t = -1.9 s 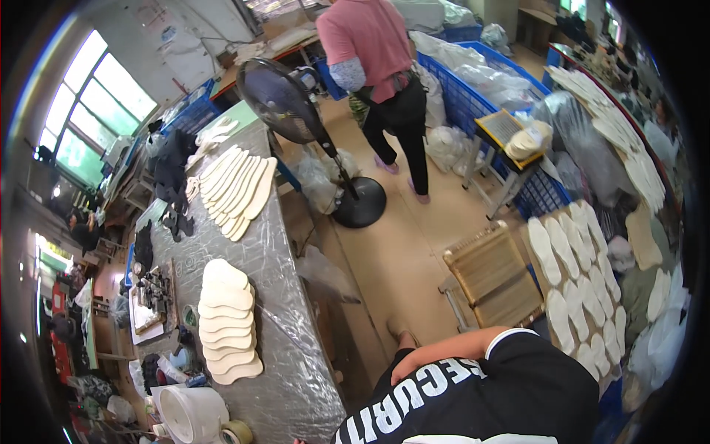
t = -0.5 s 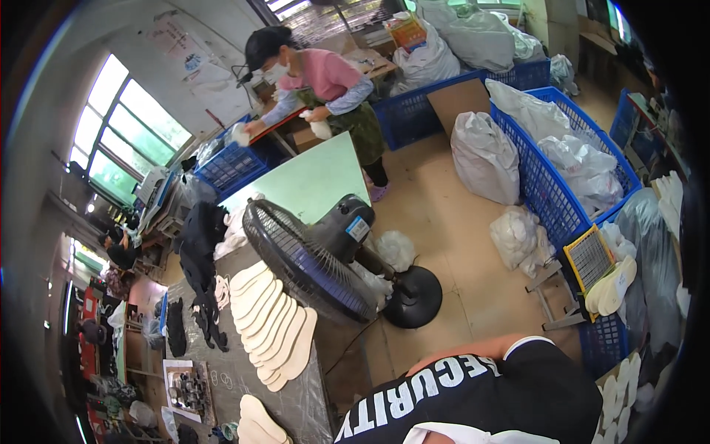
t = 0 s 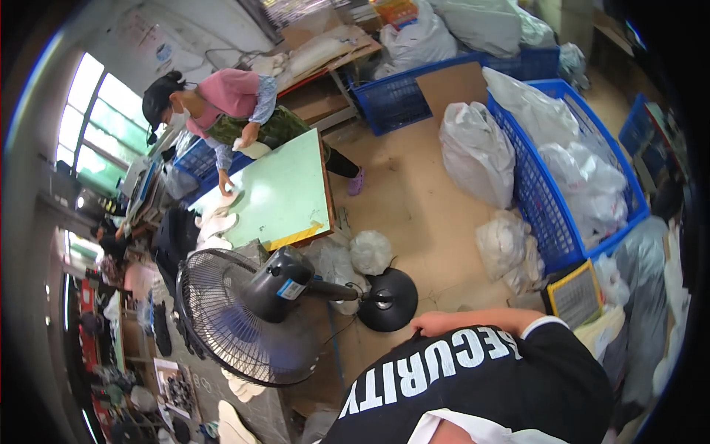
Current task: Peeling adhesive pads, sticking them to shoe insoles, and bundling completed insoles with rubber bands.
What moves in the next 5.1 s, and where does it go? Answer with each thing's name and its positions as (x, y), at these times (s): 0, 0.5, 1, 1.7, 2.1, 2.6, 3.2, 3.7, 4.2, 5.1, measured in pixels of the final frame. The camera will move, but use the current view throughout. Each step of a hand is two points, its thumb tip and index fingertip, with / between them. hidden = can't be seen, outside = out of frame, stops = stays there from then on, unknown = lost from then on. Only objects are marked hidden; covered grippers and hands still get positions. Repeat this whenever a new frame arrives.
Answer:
white fleece insole: hidden hidden hidden hidden (211, 234) (224, 225) (239, 220) (259, 194) (264, 196) (271, 194)
left hand: (332, 395)/(325, 394) (392, 367)/(390, 373) (403, 303)/(408, 312) (365, 244)/(374, 249) (268, 239)/(263, 246) (213, 236)/(216, 230) (238, 222)/(237, 223) (269, 198)/(273, 199) (260, 216)/(269, 210) (253, 236)/(257, 234)
right hand: (418, 340)/(415, 334) (426, 267)/(424, 263) (458, 179)/(460, 178) (308, 148)/(301, 145) (307, 169)/(294, 165) (313, 166)/(298, 163) (287, 176)/(280, 179) (246, 200)/(248, 207) (250, 197)/(256, 206) (270, 188)/(268, 189)

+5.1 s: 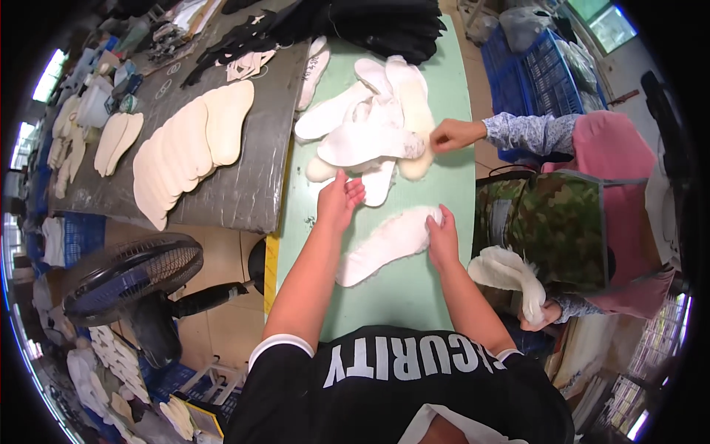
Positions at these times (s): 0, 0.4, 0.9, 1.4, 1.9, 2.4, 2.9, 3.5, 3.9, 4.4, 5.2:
white fleece insole: (390, 242) (389, 250) (364, 221) stops
white fleece insole with curled end: (366, 144) (366, 144) (366, 144) (366, 144) (366, 144) (366, 144) (366, 144) (400, 303) (391, 341) (388, 337) (412, 347)
left hand: (340, 177)/(349, 180) (344, 189)/(350, 193) (318, 263)/(311, 262) (323, 263)/(321, 264) (314, 240)/(311, 240) (348, 296)/(335, 282) (357, 296)/(346, 291) (347, 286)/(350, 288) (358, 300)/(362, 295) (371, 305)/(365, 309) (391, 310)/(381, 315)
right hand: (427, 220)/(435, 208) (427, 235)/(439, 220) (434, 241)/(438, 234) (416, 313)/(424, 294) (418, 310)/(429, 289) (418, 308)/(431, 287) (418, 304)/(431, 287) (431, 297)/(441, 283) (376, 307)/(375, 292) (402, 296)/(393, 302) (412, 312)/(406, 316)

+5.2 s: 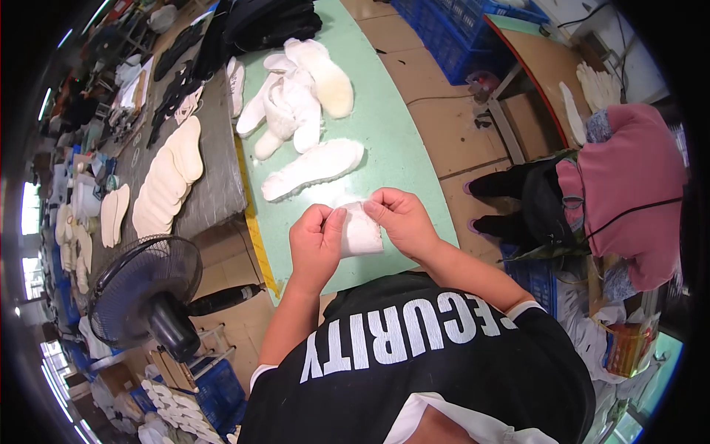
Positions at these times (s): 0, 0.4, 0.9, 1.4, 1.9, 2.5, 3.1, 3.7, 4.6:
white fleece insole with curled end: (358, 229) (383, 218) (463, 227) (491, 284) (519, 315) (504, 314) (475, 335) (497, 327) (499, 299)
left hand: (339, 213)/(337, 225) (365, 226)/(365, 219) (418, 229)/(420, 231) (446, 270)/(444, 271) (460, 307)/(462, 299) (443, 297)/(441, 295) (436, 333)/(436, 330) (476, 315)/(473, 299) (478, 299)/(476, 286)
right hand: (363, 209)/(362, 216) (399, 183)/(393, 187) (493, 209)/(484, 209) (519, 264)/(508, 261) (519, 280)/(513, 278) (526, 280)/(519, 285) (482, 277)/(460, 276) (500, 298)/(491, 298) (515, 275)/(511, 275)

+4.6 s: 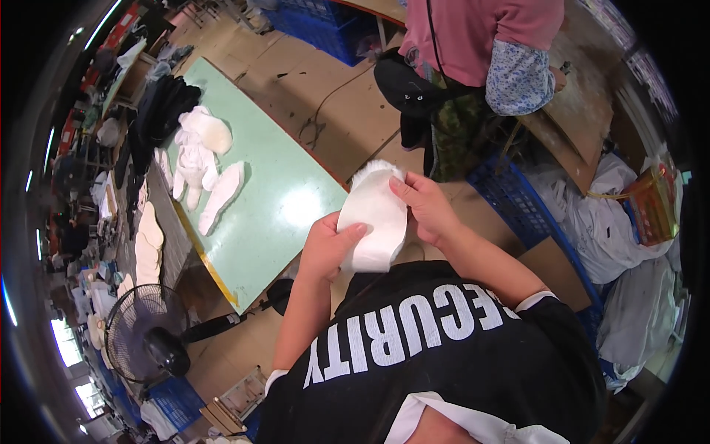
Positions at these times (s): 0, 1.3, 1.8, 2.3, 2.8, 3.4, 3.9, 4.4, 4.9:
white fleece insole with curled end: (373, 216) (428, 204) (397, 201) (544, 197) (596, 131) (579, 75) (590, 66) stops
left hand: (362, 229)/(364, 218) (357, 229)/(355, 208) (317, 222)/(313, 207) (327, 253)/(324, 248) (522, 74)/(517, 63) (517, 41)/(515, 39) (520, 80)/(522, 79) (461, 194)/(457, 195) (454, 212)/(449, 211)
right hand: (389, 184)/(387, 186) (503, 189)/(496, 179) (469, 196)/(464, 185) (551, 200)/(550, 191) (595, 129)/(591, 122) (579, 76)/(571, 73) (554, 43)/(553, 38) (548, 19)/(553, 18) (592, 44)/(592, 43)

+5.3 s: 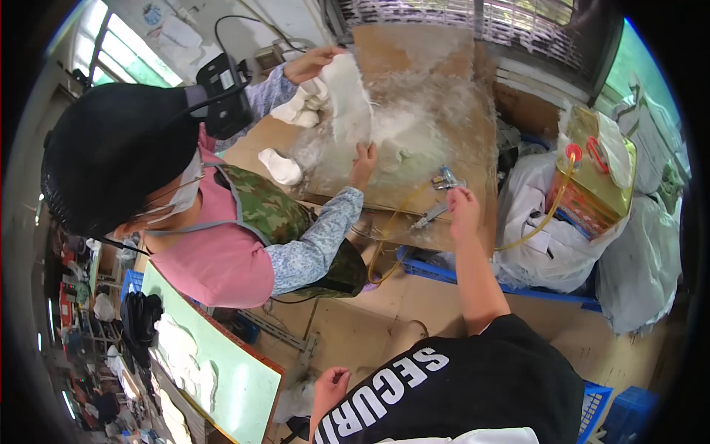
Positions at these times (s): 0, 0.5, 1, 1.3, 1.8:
white fleece insole: (348, 102) (348, 102) (348, 102) (348, 102) (419, 202)
left hand: (347, 374)/(345, 372) (348, 371)/(346, 369) (350, 370)/(347, 368) (351, 372)/(349, 369) (361, 387)/(357, 384)
right hand: (453, 190)/(453, 187) (447, 209)/(445, 209) (468, 213)/(464, 213) (500, 198)/(468, 201) (451, 231)/(448, 225)

